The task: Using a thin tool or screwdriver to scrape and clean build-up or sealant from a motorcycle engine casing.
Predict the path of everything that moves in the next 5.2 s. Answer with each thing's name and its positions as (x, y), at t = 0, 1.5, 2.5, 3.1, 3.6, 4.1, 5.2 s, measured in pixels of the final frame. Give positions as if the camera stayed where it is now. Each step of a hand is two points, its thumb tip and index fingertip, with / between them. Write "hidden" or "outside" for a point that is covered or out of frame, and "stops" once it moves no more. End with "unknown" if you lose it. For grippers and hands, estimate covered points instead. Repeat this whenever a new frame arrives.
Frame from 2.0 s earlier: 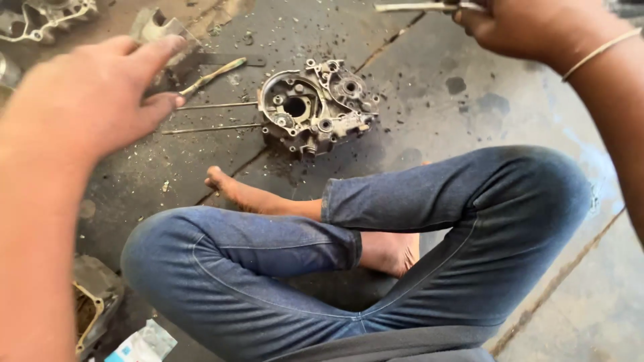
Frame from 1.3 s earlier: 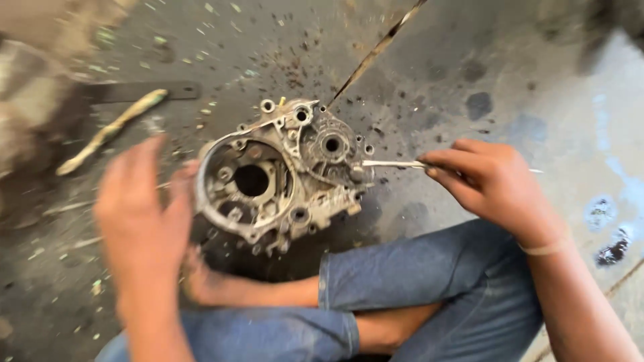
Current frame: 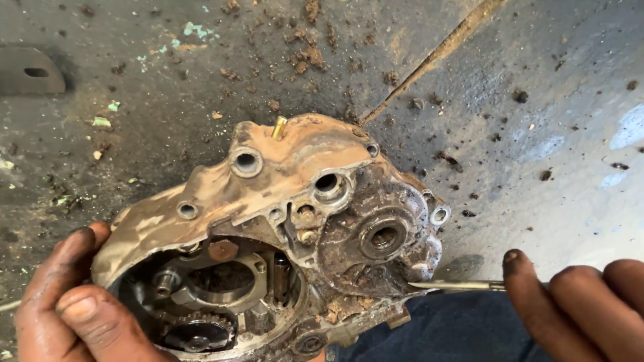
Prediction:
grimy engine casing with two long studs: (277, 246) (274, 237) (276, 236) (275, 233) (273, 233) (277, 230) (274, 218)
thin metal scraping rod: (543, 289) (502, 297) (489, 286) (455, 277) (596, 231) (535, 282) (516, 268)
left hand: (86, 293)/(81, 254) (97, 244)/(87, 220) (101, 243)/(101, 221) (106, 241)/(111, 227) (105, 247)/(98, 223) (108, 240)/(104, 220) (107, 245)/(98, 224)
right hand: (550, 318)/(522, 268) (472, 296)/(449, 254) (444, 282)/(425, 254) (421, 285)/(416, 265) (553, 212)/(535, 190) (483, 265)/(482, 240) (457, 257)/(457, 234)

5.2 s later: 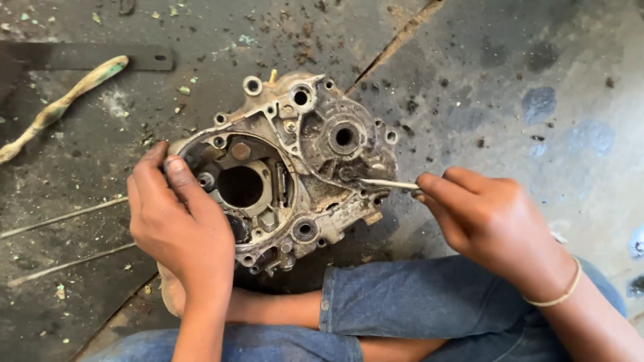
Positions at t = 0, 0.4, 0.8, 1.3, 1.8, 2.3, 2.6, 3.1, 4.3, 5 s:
thin metal scraping rod: (465, 201) (462, 199) (487, 194) (493, 197) (499, 194) (498, 132) (485, 138) (469, 152) (439, 206) (426, 237)
left hand: (171, 163)/(164, 151) (177, 160)/(167, 150) (182, 159)/(172, 149) (181, 159)/(172, 147) (185, 157)/(174, 148) (183, 157)/(170, 149) (183, 156)/(166, 143) (182, 155)/(162, 142) (192, 151)/(161, 140) (196, 152)/(162, 140)
right hand: (424, 198)/(422, 177) (436, 189)/(433, 183) (432, 197)/(431, 181) (437, 194)/(429, 176) (445, 185)/(444, 175) (447, 156)/(456, 143) (442, 153)/(447, 123) (446, 147)/(450, 135) (396, 188)/(399, 179) (386, 202)/(389, 184)

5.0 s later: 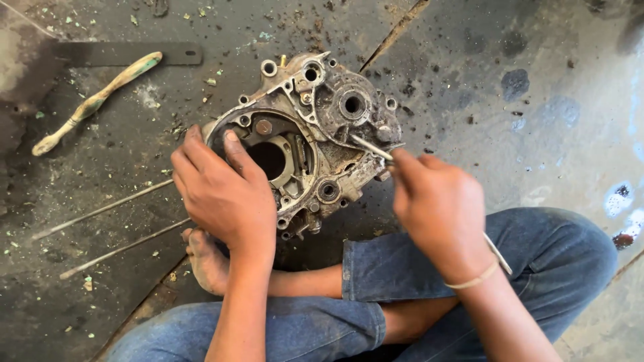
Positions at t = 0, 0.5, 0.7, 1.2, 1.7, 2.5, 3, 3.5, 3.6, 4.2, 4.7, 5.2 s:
thin metal scraping rod: (435, 194) (463, 153) (463, 152) (457, 163) (484, 155) (500, 112) (494, 159) (472, 140) (461, 155) (472, 172) (450, 172) (457, 153)
right hand: (397, 169)/(398, 154) (419, 149)/(409, 134) (418, 150)/(408, 137) (412, 154)/(406, 144) (439, 144)/(439, 129) (430, 128)/(435, 129) (446, 137)/(447, 130) (425, 125)/(423, 120) (410, 145)/(407, 137) (401, 165)/(410, 161) (409, 145)/(415, 131) (427, 135)/(427, 110)

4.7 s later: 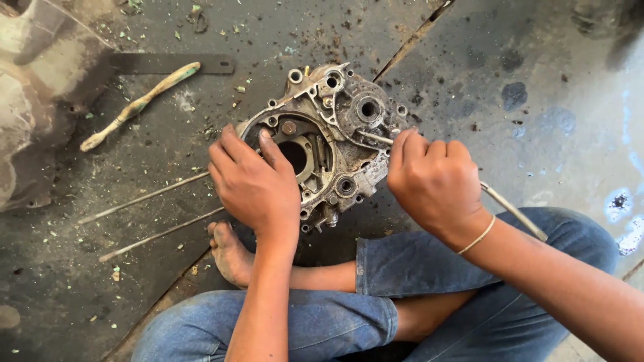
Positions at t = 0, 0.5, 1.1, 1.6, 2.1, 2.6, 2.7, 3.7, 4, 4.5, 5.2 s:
grimy engine casing with two long studs: (323, 147) (323, 146) (320, 144) (329, 150) (331, 151) (326, 156) (321, 152) (403, 65) (423, 54) (255, 77) (271, 70)
thin metal scraping rod: (455, 171) (460, 153) (452, 141) (506, 171) (479, 170) (481, 160) (499, 149) (488, 147) (480, 141) (477, 140) (460, 144)
left hand: (263, 135)/(229, 126) (263, 136)/(229, 128) (261, 132)/(228, 122) (254, 140)/(234, 119) (252, 139)/(235, 117) (255, 138)/(228, 116) (253, 131)/(195, 83) outside (200, 36)/(189, 58) (180, 215)/(158, 182) (141, 186)/(95, 167)
right hand: (416, 147)/(421, 134) (432, 137)/(432, 114) (429, 121)/(427, 112) (468, 169)/(441, 148) (458, 162)/(437, 136) (445, 148)/(444, 128) (466, 135)/(463, 112) (460, 128)/(469, 108) (453, 131)/(463, 111) (451, 129)/(456, 110) (441, 134)/(444, 118)

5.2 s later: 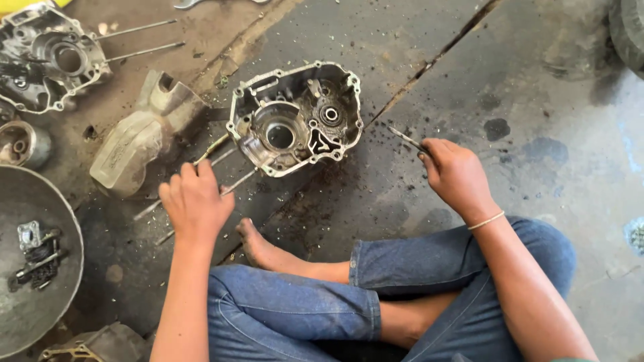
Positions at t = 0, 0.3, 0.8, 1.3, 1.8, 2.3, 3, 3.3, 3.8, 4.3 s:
grimy engine casing with two long studs: (296, 118) (286, 116) (293, 119) (292, 124) (294, 115) (278, 112) (273, 101) (275, 98) (288, 105) (365, 181)
thin metal scraping rod: (443, 163) (443, 158) (444, 162) (439, 160) (440, 158) (444, 158) (443, 156) (445, 158) (454, 156) (473, 156)
left hand: (224, 186)/(204, 169) (227, 210)/(208, 185) (230, 207)/(206, 185) (256, 194)/(233, 173) (253, 179)/(238, 169) (241, 174)/(227, 165) (237, 171)/(223, 162) (245, 169)/(227, 163) (253, 186)/(225, 173) (302, 239)/(300, 229)
right hand: (423, 155)/(425, 143) (423, 155)/(424, 144) (424, 157)/(425, 146) (417, 158)/(418, 146) (420, 156)/(422, 145) (422, 155)/(424, 146) (423, 161)/(426, 152) (423, 157)/(424, 146) (432, 152)/(433, 142) (458, 145)/(466, 132)

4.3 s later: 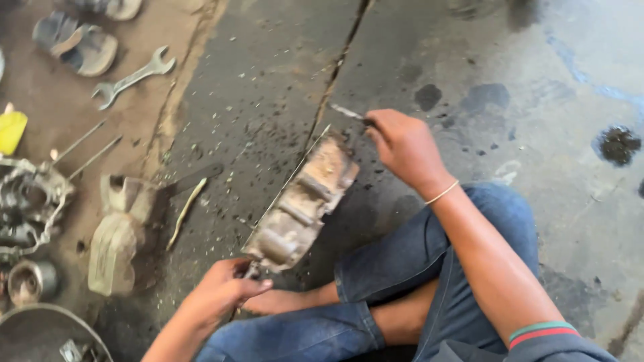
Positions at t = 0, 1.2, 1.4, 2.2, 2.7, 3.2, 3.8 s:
grimy engine casing with two long studs: (304, 203) (268, 189) (266, 174) (247, 177) (250, 183) (253, 184) (251, 194)
thin metal scraping rod: (390, 133) (385, 149) (395, 149) (364, 169) (360, 172) (361, 178) (357, 182)
left hand: (265, 286)/(269, 271) (234, 273)/(244, 268) (232, 255)/(233, 251) (228, 240)/(214, 241) (231, 238)/(219, 240) stops
right hand: (371, 129)/(370, 113) (353, 155)/(352, 147) (356, 156)/(357, 150) (339, 178)/(324, 167) (333, 176)/(325, 165) stops

